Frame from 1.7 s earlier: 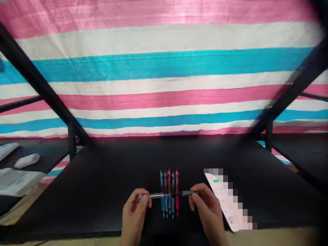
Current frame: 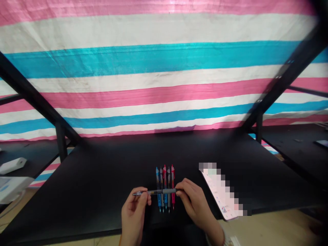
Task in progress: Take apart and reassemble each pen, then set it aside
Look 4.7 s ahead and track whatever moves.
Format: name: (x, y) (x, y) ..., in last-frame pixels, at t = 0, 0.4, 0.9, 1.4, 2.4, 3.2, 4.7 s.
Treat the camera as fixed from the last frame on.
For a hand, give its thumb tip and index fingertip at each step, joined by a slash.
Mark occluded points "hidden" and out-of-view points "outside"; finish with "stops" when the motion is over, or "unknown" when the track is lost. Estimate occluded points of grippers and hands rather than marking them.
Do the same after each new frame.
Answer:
gray and black pen: (156, 192) (151, 190) (133, 196) (132, 203) (110, 199) (105, 203) (105, 203)
left hand: (147, 192)/(145, 191) (140, 190)/(139, 188) (123, 184)/(116, 175) (123, 185)/(119, 180) (107, 180)/(106, 174) (149, 195)/(161, 189) (149, 189)/(145, 177)
right hand: (178, 189)/(174, 194) (172, 185)/(173, 200) (169, 189)/(162, 188) (172, 193)/(167, 191) (171, 192)/(168, 190) (174, 189)/(170, 189) (175, 189)/(170, 189)

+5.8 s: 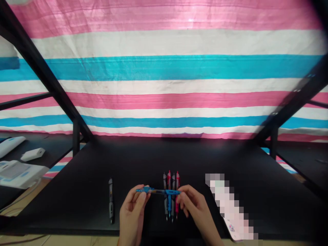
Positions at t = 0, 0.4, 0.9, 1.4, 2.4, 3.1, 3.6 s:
blue pen: (158, 191) (159, 194) (160, 195) (165, 190) (162, 195) (162, 193) (162, 196)
left hand: (144, 192)/(141, 187) (144, 191)/(141, 187) (142, 190)/(139, 188) (131, 188)/(128, 186) (148, 192)/(146, 189) stops
right hand: (178, 191)/(177, 200) (178, 197)/(179, 198) (186, 200)/(181, 204) (191, 197)/(192, 196) (185, 198)/(181, 199) (186, 198)/(181, 199) (181, 201)/(179, 199)

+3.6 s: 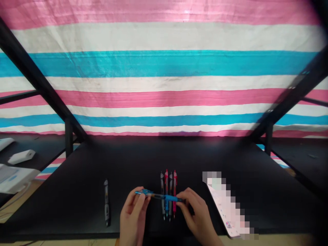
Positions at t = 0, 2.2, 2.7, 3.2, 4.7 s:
blue pen: (158, 196) (101, 203) (104, 201) (107, 204) (111, 200)
gray and black pen: (163, 195) (163, 195) (163, 195) (163, 195) (163, 202)
left hand: (144, 193)/(141, 189) (104, 183)/(102, 174) (108, 181)/(107, 174) (110, 187)/(109, 177) (161, 203)/(168, 203)

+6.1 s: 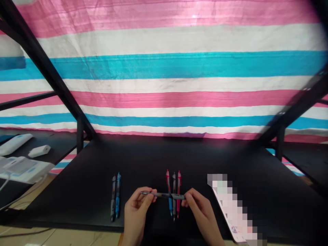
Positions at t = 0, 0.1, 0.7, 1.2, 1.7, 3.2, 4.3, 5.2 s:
gray and black pen: (163, 195) (163, 195) (163, 195) (165, 194) (165, 194) (165, 198) (150, 200) (153, 202)
left hand: (152, 193)/(150, 191) (152, 193)/(149, 191) (145, 189)/(145, 192) (141, 188)/(141, 190) (143, 188)/(143, 191) (154, 192)/(152, 192) (144, 181)/(139, 176) (148, 180)/(145, 176)
right hand: (186, 194)/(184, 206) (184, 195)/(183, 202) (185, 198)/(185, 200) (195, 198)/(195, 197) (194, 197)/(194, 198) (186, 201)/(185, 212) (182, 196)/(176, 194) (183, 196)/(177, 196)

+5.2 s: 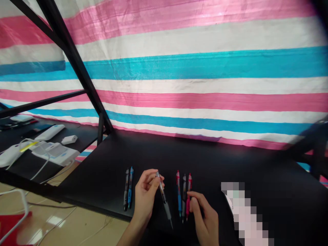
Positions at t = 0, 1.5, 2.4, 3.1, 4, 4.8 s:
gray and black pen: (164, 198) (134, 187) (137, 184) stops
pink pen with blue grip: (179, 193) (179, 193) (176, 193) (187, 199) (183, 213) (171, 205)
left hand: (160, 177)/(156, 173) (138, 170)/(138, 164) (175, 196)/(183, 196) (182, 198)/(193, 196) (182, 212)/(188, 222) (171, 205)/(164, 197)
right hand: (193, 198)/(187, 196) (189, 203)/(185, 201) (203, 202)/(197, 202) (198, 201)/(193, 208) (198, 219)/(191, 231) (190, 216)/(183, 226)

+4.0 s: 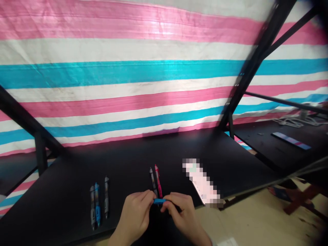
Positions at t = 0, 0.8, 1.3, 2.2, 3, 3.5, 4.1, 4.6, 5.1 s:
pink pen with blue grip: (153, 201) (142, 201) (139, 188) (140, 188) (141, 188) (144, 186) (142, 189) (141, 189) (140, 190)
left hand: (150, 200)/(157, 206) (139, 199)/(133, 197) (134, 188)/(131, 186) (135, 189)/(133, 186) (133, 190)/(130, 189) (127, 190)/(125, 192) (135, 189)/(133, 190) (134, 189)/(132, 189) (133, 189)/(131, 189)
right hand: (163, 199)/(161, 212) (160, 201)/(155, 213) (156, 183)/(153, 187) (156, 182)/(158, 189) (157, 184)/(158, 184) (167, 181)/(167, 180) (158, 187)/(157, 186) (157, 188)/(157, 180) (157, 187)/(156, 192)

